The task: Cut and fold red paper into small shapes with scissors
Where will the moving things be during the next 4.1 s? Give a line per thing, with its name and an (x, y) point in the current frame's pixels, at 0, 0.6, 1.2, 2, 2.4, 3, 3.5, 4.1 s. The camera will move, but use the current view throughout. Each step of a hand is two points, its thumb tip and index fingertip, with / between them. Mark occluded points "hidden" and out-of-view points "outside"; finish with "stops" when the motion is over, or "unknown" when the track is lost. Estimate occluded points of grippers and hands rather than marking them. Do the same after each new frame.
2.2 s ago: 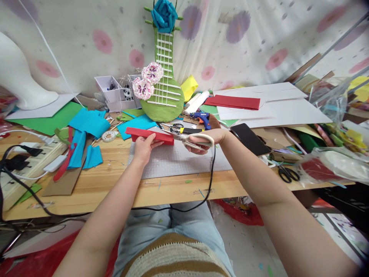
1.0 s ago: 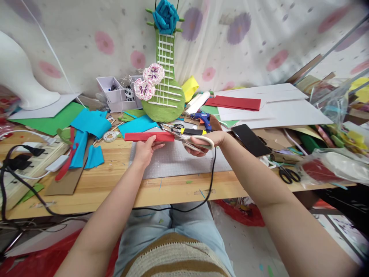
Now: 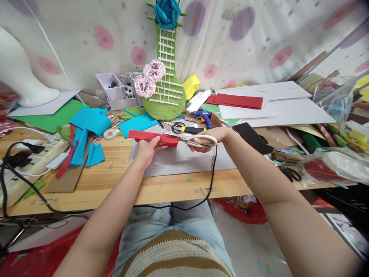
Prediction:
white-handled scissors: (192, 140) (192, 140) (191, 140) (186, 148) (189, 151) (181, 151) (178, 150) (177, 150)
red paper sheet: (153, 138) (154, 138) (153, 139) (149, 144) (147, 147) stops
left hand: (162, 136)/(158, 136) (161, 136)/(159, 137) (160, 136)/(159, 137) (157, 144)/(154, 144) (152, 146)/(151, 145) (157, 147)/(156, 146) stops
right hand: (195, 142)/(194, 151) (194, 142)/(196, 150) (191, 144)/(196, 149) (188, 149)/(191, 159) (193, 153)/(193, 163) (183, 151)/(183, 163) (181, 149)/(179, 163) (179, 150)/(182, 159)

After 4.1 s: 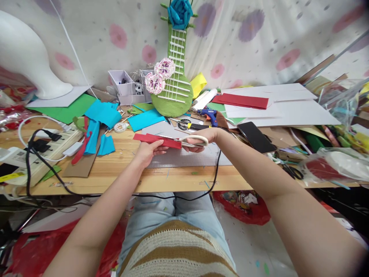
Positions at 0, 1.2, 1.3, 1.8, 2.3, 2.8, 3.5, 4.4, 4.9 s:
white-handled scissors: (185, 142) (186, 141) (186, 141) (187, 142) (190, 147) (187, 145) (188, 142) (183, 138) (191, 128)
red paper sheet: (157, 141) (158, 141) (158, 141) (160, 140) (163, 142) (162, 141) (160, 138) (157, 134) (138, 119)
left hand: (164, 141)/(162, 140) (165, 141)/(163, 140) (165, 141)/(163, 140) (155, 138)/(157, 138) (159, 138)/(159, 139) (158, 138)/(158, 139) (156, 134)/(154, 136) (154, 131)/(153, 132) (136, 111)/(135, 110)
right hand: (188, 141)/(190, 151) (186, 142)/(190, 149) (185, 143)/(190, 148) (188, 143)/(191, 149) (194, 144)/(194, 158) (190, 142)/(188, 162) (191, 138)/(188, 159) (188, 135)/(178, 155) (195, 133)/(188, 141)

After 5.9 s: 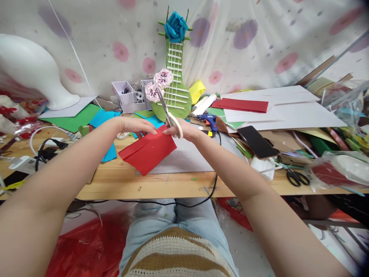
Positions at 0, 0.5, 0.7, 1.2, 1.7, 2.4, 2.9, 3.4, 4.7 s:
white-handled scissors: (170, 118) (173, 119) (175, 116) (174, 116) (174, 105) (189, 114) (192, 119) (185, 138) (176, 137)
red paper sheet: (148, 149) (154, 149) (152, 148) (157, 143) (159, 130) (164, 135) (158, 132) (129, 119) (142, 123)
left hand: (156, 136)/(155, 137) (165, 138)/(161, 136) (163, 139)/(162, 136) (162, 119)/(162, 113) (159, 144)/(175, 146) (161, 136)/(165, 137) (164, 140)/(159, 137) (138, 128)/(131, 123) (149, 130)/(143, 127)
right hand: (163, 135)/(168, 127) (165, 134)/(171, 128) (165, 131)/(174, 128) (166, 131)/(174, 127) (161, 115)/(169, 114) (174, 120)/(185, 120) (179, 130)/(187, 125) (182, 133)/(181, 147) (174, 133)/(174, 148)

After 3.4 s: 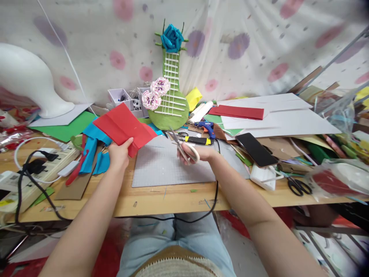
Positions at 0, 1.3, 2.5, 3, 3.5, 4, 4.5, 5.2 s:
white-handled scissors: (183, 148) (174, 144) (174, 145) (177, 144) stops
red paper sheet: (125, 129) (139, 132) (140, 134) (142, 135) (148, 136) (149, 137) (149, 137) (146, 139)
left hand: (134, 137)/(127, 133) (145, 139)/(140, 137) (147, 141)/(141, 138) (148, 141)/(143, 138) (154, 143)/(149, 139) (154, 143)/(150, 140) (155, 144)/(150, 140) (152, 144)/(147, 141)
right hand: (180, 143)/(179, 157) (172, 144)/(172, 158) (170, 148)/(179, 158) (176, 146)/(177, 158) (173, 143)/(176, 155) stops

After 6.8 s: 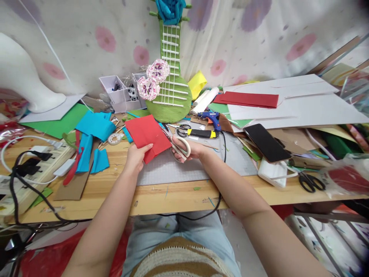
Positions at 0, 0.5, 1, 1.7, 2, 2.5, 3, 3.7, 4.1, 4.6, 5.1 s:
white-handled scissors: (175, 143) (175, 146) (188, 144) (204, 146) stops
red paper sheet: (148, 138) (148, 138) (125, 139) (162, 142) (179, 138) (196, 137) (194, 138) (170, 154) (156, 147) (153, 150) (152, 149)
narrow red paper strip: (166, 143) (166, 143) (166, 143) (166, 143) (166, 143) (169, 146) (155, 130) (123, 138) stops
left hand: (154, 144)/(149, 138) (154, 145)/(149, 139) (131, 148)/(124, 137) (164, 153)/(158, 138) (162, 143)/(161, 134) (159, 140)/(164, 139) (150, 134)/(154, 126) (169, 140)/(167, 133) (151, 143)/(147, 139) (147, 142)/(144, 142) (135, 134)/(140, 136)
right hand: (171, 134)/(173, 151) (172, 138)/(174, 156) (182, 151)/(192, 150) (168, 143)/(167, 138) (186, 134)/(186, 128) (201, 134)/(201, 129) (198, 136)/(199, 130) (170, 150)/(167, 145) (174, 144)/(173, 140) (168, 156)/(169, 156) (168, 155)/(169, 156)

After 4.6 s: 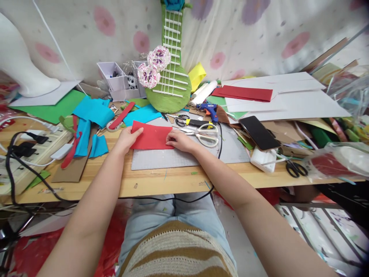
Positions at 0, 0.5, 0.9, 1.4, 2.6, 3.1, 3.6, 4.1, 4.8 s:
red paper sheet: (152, 136) (151, 135) (151, 135) (151, 137) (153, 137) (155, 124) (167, 108) (163, 138) (165, 143)
red paper sheet: hidden hidden hidden hidden hidden (150, 142) (142, 130) (130, 128) (130, 128)
left hand: (146, 128)/(143, 129) (134, 120)/(139, 124) (132, 120)/(138, 124) (134, 128)/(129, 124) (140, 142)/(141, 142) (141, 136)/(130, 127) (136, 125)/(127, 121) (158, 144)/(156, 130) (157, 147)/(152, 144)
right hand: (167, 143)/(168, 143) (166, 142)/(167, 143) (167, 140)/(168, 140) (165, 149)/(166, 143) (160, 146)/(163, 141) (170, 130)/(170, 132) (182, 120)/(179, 118) (177, 148)/(172, 148) (178, 143)/(177, 140)

